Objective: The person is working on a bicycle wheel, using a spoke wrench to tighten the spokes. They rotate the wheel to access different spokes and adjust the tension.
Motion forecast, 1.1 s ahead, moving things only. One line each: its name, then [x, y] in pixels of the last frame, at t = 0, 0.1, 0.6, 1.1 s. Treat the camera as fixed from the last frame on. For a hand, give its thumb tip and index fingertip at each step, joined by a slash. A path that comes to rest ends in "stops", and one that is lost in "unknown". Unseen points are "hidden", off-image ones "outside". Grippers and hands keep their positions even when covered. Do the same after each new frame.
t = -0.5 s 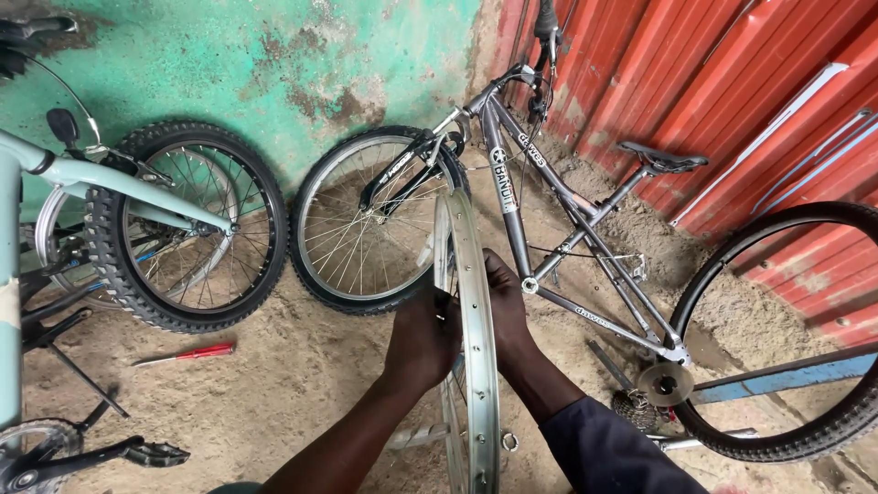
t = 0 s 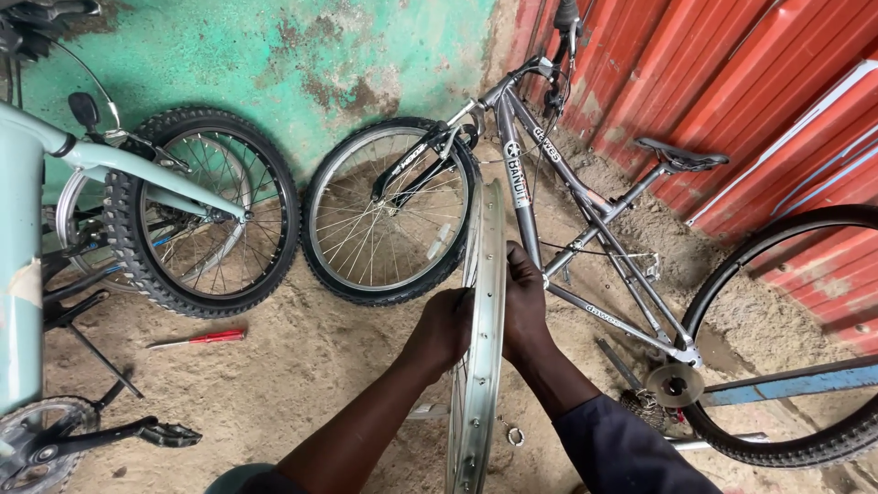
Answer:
left hand: [469, 279]/[468, 308] [473, 279]/[471, 306] [466, 280]/[470, 298] [473, 284]/[480, 294]

